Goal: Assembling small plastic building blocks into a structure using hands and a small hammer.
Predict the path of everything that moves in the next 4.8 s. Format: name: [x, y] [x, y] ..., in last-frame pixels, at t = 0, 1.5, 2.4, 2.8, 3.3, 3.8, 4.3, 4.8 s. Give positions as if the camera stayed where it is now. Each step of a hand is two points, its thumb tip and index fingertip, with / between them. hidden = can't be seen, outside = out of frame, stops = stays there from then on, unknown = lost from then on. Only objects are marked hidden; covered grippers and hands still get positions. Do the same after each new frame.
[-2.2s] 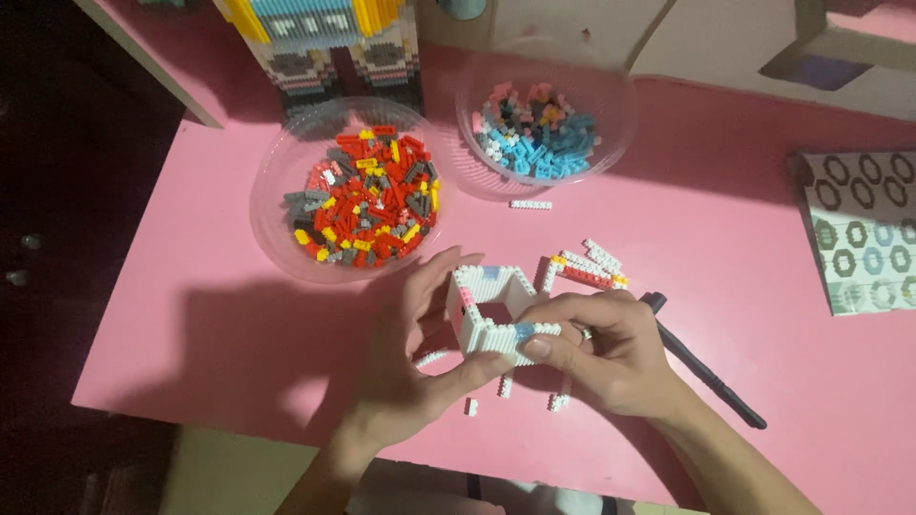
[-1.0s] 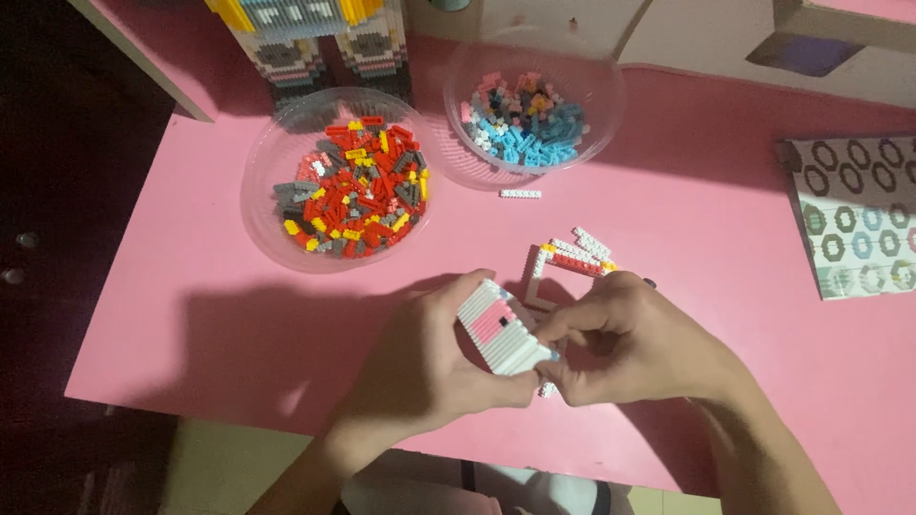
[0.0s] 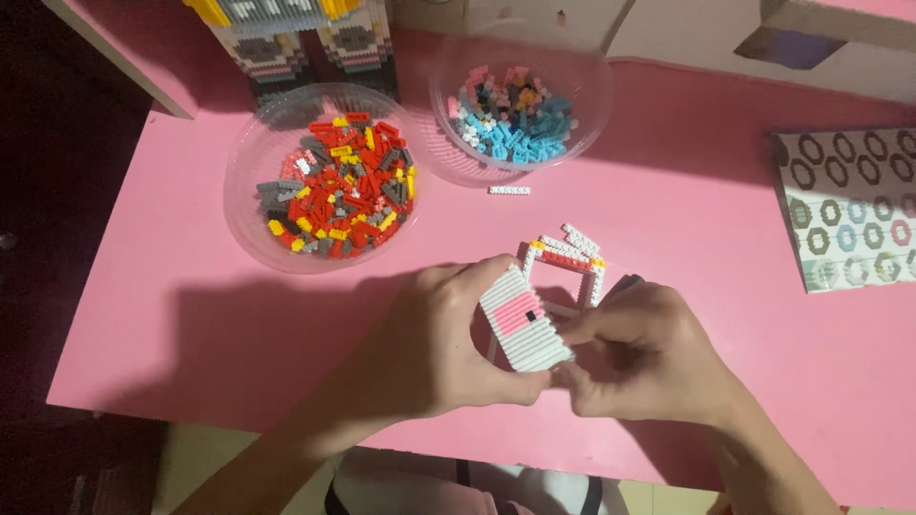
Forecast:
deep white block frame with pink patch: [518, 323] [546, 416] [533, 380] [524, 355] [532, 361] [549, 427] [545, 420] [539, 406]
thin white block frame with blue patches: [541, 312] [571, 412] [561, 375] [552, 351] [558, 354] [575, 423] [573, 415] [566, 399]
left hand: [555, 384]/[543, 276] [587, 458]/[551, 365] [527, 425]/[548, 301] [559, 382]/[540, 273] [553, 380]/[546, 280] [582, 452]/[559, 337] [581, 460]/[552, 326] [581, 471]/[539, 322]
right hand: [550, 370]/[547, 360] [562, 477]/[562, 476] [576, 441]/[552, 434] [536, 407]/[529, 380] [567, 417]/[531, 388] [565, 493]/[550, 448] [565, 482]/[550, 446] [581, 466]/[562, 441]

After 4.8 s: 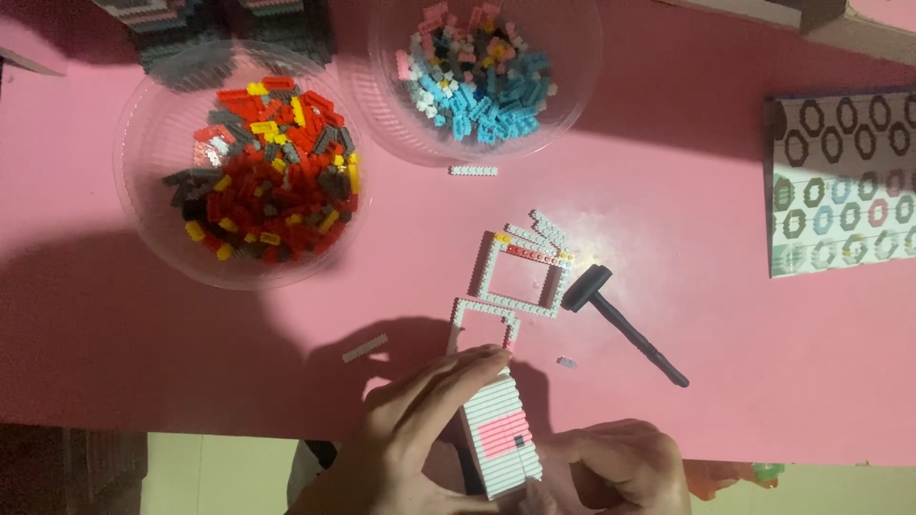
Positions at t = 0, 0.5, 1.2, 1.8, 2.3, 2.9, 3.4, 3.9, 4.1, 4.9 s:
deep white block frame with pink patch: [497, 436] [491, 410] [489, 419] [477, 397] [478, 399] [471, 408] [476, 400] [480, 416] [476, 414] [467, 381]
thin white block frame with blue patches: [524, 429] [518, 401] [520, 412] [507, 391] [510, 396] [504, 406] [512, 398] [513, 401] [510, 399] [503, 371]
left hand: [533, 510]/[500, 359] [512, 458]/[494, 342] [496, 478]/[502, 356] [513, 444]/[486, 325] [488, 462]/[485, 343] [472, 441]/[485, 355] [465, 395]/[499, 379] [498, 468]/[491, 341] [495, 461]/[483, 340] [468, 411]/[454, 314]
right hand: [533, 502]/[520, 452] [530, 471]/[513, 422] [513, 466]/[498, 443] [508, 471]/[529, 441] [530, 460]/[516, 448] [522, 457]/[520, 423] [482, 448]/[500, 433] [529, 418]/[517, 417] [523, 412]/[514, 402] [510, 421]/[504, 404]

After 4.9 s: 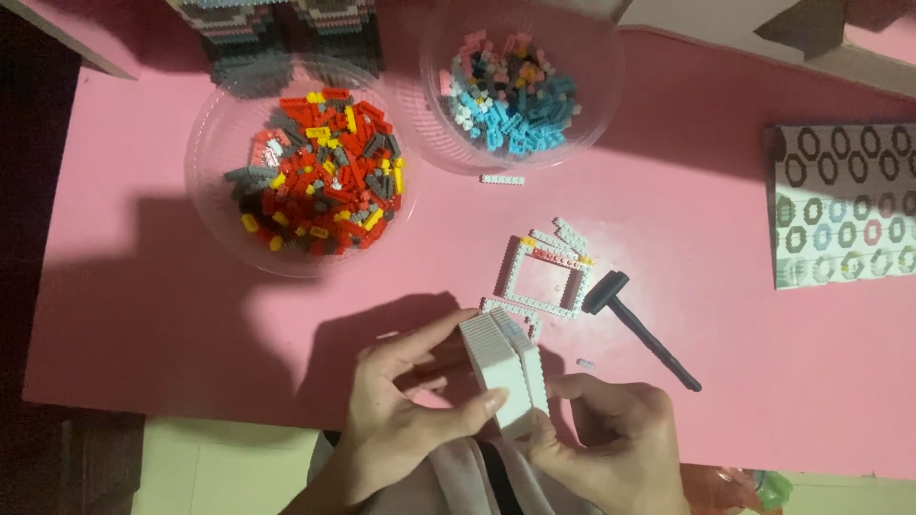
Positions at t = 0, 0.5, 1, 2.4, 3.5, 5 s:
deep white block frame with pink patch: [497, 372] [490, 361] [474, 351] [455, 291] [438, 257] [438, 257]
thin white block frame with blue patches: [530, 365] [522, 356] [513, 346] [667, 337] [556, 357] [476, 429]
left hand: [500, 398]/[485, 310] [482, 365]/[466, 297] [484, 367]/[473, 327] [476, 318]/[430, 249] [547, 409]/[551, 398] [464, 463]/[451, 452]
right hand: [534, 415]/[528, 399] [539, 412]/[537, 382] [512, 395]/[557, 411] [715, 349]/[671, 391] [570, 395]/[556, 388] [619, 367]/[589, 314]

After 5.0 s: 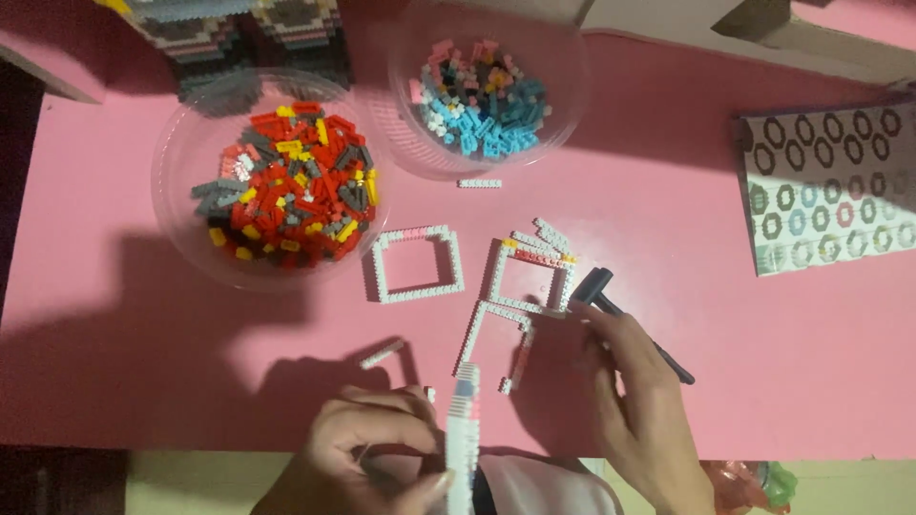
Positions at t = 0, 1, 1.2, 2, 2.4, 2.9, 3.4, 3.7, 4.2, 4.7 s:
thin white block frame with blue patches: [464, 436] [351, 377] [380, 373] [474, 406] [472, 398] [491, 436] [500, 450] [485, 446] [479, 393] [530, 421]
white block frame with red and yellow trim: [532, 273] [532, 273] [557, 249] [572, 237] stops
U-shaped white block frame: [495, 343] [494, 330] [527, 306] [532, 311] stops
left hand: [453, 473]/[439, 463] [326, 389]/[351, 385] [375, 396]/[392, 392] [470, 439]/[468, 433] [453, 421]/[451, 433] [493, 466]/[491, 462] [509, 472]/[499, 502] [488, 475]/[490, 494] [489, 427]/[499, 399] [533, 454]/[510, 467]
right hand: [606, 363]/[572, 311] [453, 404]/[449, 348] [486, 392]/[484, 323] [490, 454]/[479, 431] [479, 441]/[479, 420] [494, 456]/[484, 442] [501, 450]/[484, 451] [487, 449]/[471, 449] [493, 459]/[493, 408] [543, 430]/[547, 370]

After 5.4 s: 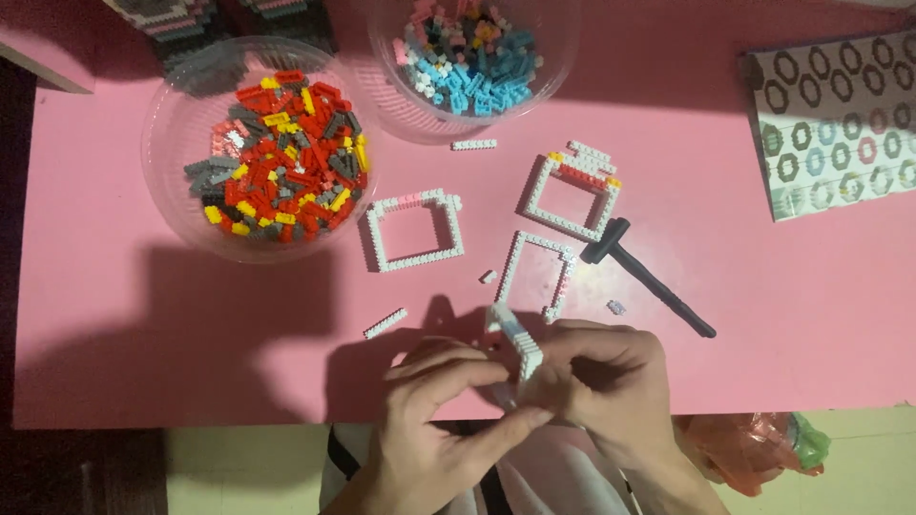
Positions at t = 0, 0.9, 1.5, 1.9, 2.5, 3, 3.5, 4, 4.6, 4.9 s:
thin white block frame with blue patches: [515, 351] [506, 404] [499, 411] [500, 410] [498, 406] [502, 416] [506, 405] [503, 413] [486, 408] [484, 410]
left hand: [546, 411]/[512, 382] [536, 465]/[523, 353] [522, 473]/[514, 366] [529, 472]/[511, 362] [527, 467]/[508, 360] [506, 442]/[517, 353] [505, 438]/[518, 349] [519, 363]/[505, 378] [495, 335]/[468, 388] [498, 337]/[475, 388]
right hand: [544, 377]/[531, 384] [527, 439]/[501, 444] [519, 443]/[496, 449] [531, 443]/[488, 438] [540, 440]/[487, 431] [527, 435]/[513, 453] [534, 425]/[493, 414] [526, 426]/[508, 427] [513, 445]/[495, 444] [504, 438]/[500, 438]

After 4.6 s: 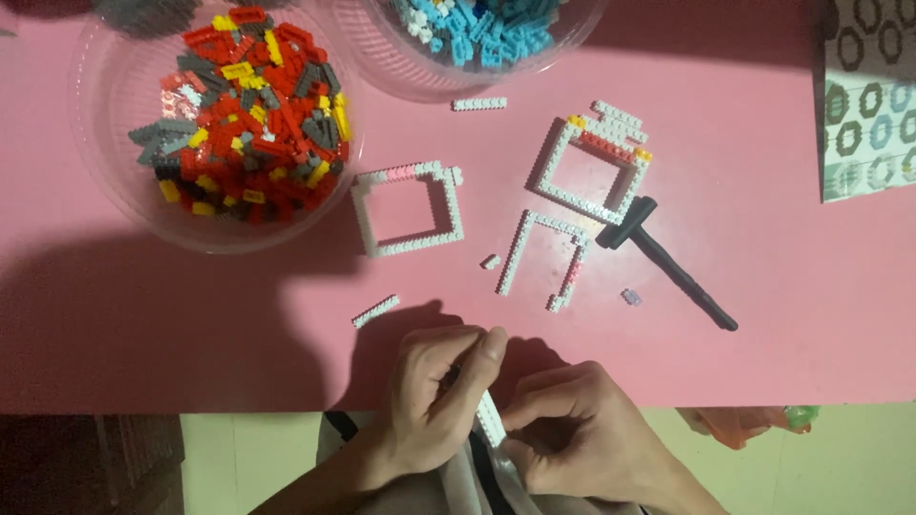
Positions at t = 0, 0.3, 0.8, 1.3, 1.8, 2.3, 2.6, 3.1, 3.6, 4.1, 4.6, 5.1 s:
thin white block frame with blue patches: [487, 412] [485, 415] [482, 412] [483, 406] [499, 380] [513, 362] [511, 360] [537, 387] [535, 424] [534, 417] [539, 418] [544, 437]
left hand: [500, 340]/[468, 393] [504, 342]/[475, 391] [496, 340]/[457, 387] [484, 328]/[444, 373] [493, 296]/[476, 348] [516, 272]/[499, 326] [510, 278]/[495, 326] [488, 313]/[545, 300] [589, 497]/[558, 351] [574, 467]/[552, 355] [571, 472]/[555, 364] [546, 459]/[564, 385]
right hand: [514, 445]/[495, 446] [505, 439]/[501, 442] [516, 442]/[504, 448] [514, 442]/[529, 439] [524, 427]/[508, 410] [527, 411]/[522, 407] [527, 407]/[525, 407] [561, 395]/[555, 421] [555, 402]/[549, 441] [546, 386]/[549, 428] [554, 395]/[545, 421] [581, 436]/[557, 445]

